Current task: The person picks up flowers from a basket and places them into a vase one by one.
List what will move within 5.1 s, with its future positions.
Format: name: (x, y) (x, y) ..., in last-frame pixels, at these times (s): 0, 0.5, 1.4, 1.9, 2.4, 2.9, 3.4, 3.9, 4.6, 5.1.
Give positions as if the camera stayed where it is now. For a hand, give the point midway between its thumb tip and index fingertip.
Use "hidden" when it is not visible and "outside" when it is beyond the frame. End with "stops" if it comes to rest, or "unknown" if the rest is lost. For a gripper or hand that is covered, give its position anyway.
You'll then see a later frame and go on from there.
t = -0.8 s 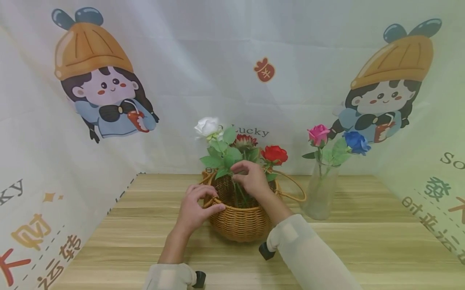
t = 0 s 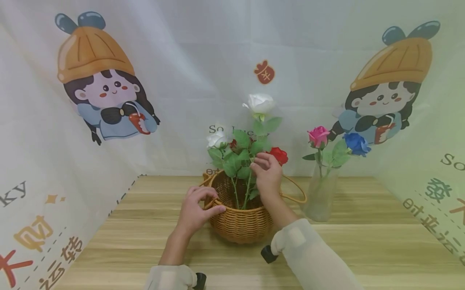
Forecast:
white rose: (258, 133) (270, 131) (295, 115) (314, 101) (339, 87) (360, 75) (367, 73) (349, 101) (334, 121) (333, 140)
right hand: (246, 158) (252, 157) (273, 146) (288, 135) (309, 128) (331, 116) (335, 114) (330, 132) (322, 150) (324, 157)

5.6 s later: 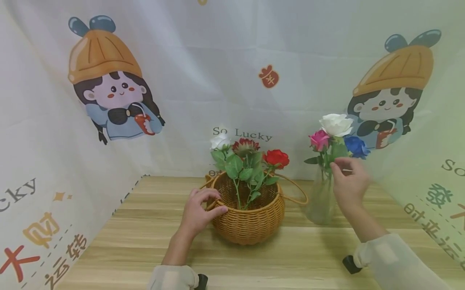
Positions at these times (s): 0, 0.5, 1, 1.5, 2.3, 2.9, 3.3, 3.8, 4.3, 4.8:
white rose: (230, 161) (230, 161) (230, 161) (230, 161) (230, 161) (230, 161) (230, 161) (230, 162) (229, 160) (232, 150)
right hand: (321, 160) (300, 162) (275, 162) (247, 165) (237, 165) (231, 179) (229, 184) (226, 188) (228, 184) (234, 178)

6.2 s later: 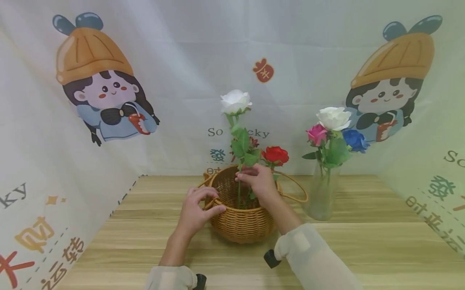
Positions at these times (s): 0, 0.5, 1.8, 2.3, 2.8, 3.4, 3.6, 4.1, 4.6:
white rose: (240, 135) (247, 130) (341, 91) (354, 84) (364, 71) (356, 90) (353, 95) (347, 106) (349, 110)
right hand: (234, 170) (240, 165) (304, 136) (324, 132) (333, 124) (331, 134) (330, 139) (324, 148) (323, 151)

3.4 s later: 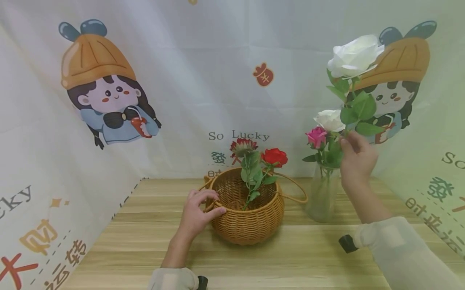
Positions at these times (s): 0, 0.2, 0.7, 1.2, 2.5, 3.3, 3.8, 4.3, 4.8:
white rose: (354, 93) (351, 98) (346, 108) (348, 113) (377, 130) (375, 134) (377, 139) stops
right hand: (330, 136) (329, 141) (324, 150) (323, 153) (329, 155) (329, 157) (328, 161) (328, 167) (319, 174)

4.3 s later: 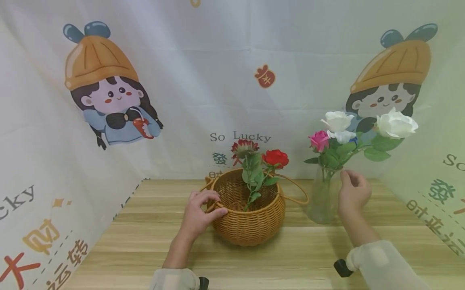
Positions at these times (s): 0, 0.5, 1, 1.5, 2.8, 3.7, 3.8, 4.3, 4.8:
right hand: (330, 168) (320, 175) (294, 176) (276, 169) (242, 159) (237, 168) (236, 169) (235, 173) (233, 177)

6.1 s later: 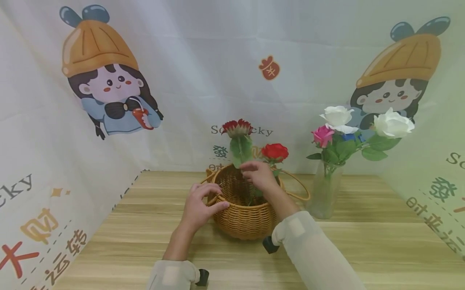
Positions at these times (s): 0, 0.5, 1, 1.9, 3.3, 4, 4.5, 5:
dark red gerbera flower: (240, 143) (242, 138) (249, 134) (254, 134) (271, 133) (305, 117) (333, 106) (361, 94)
right hand: (236, 169) (237, 166) (240, 163) (243, 159) (253, 155) (276, 143) (300, 134) (323, 125)

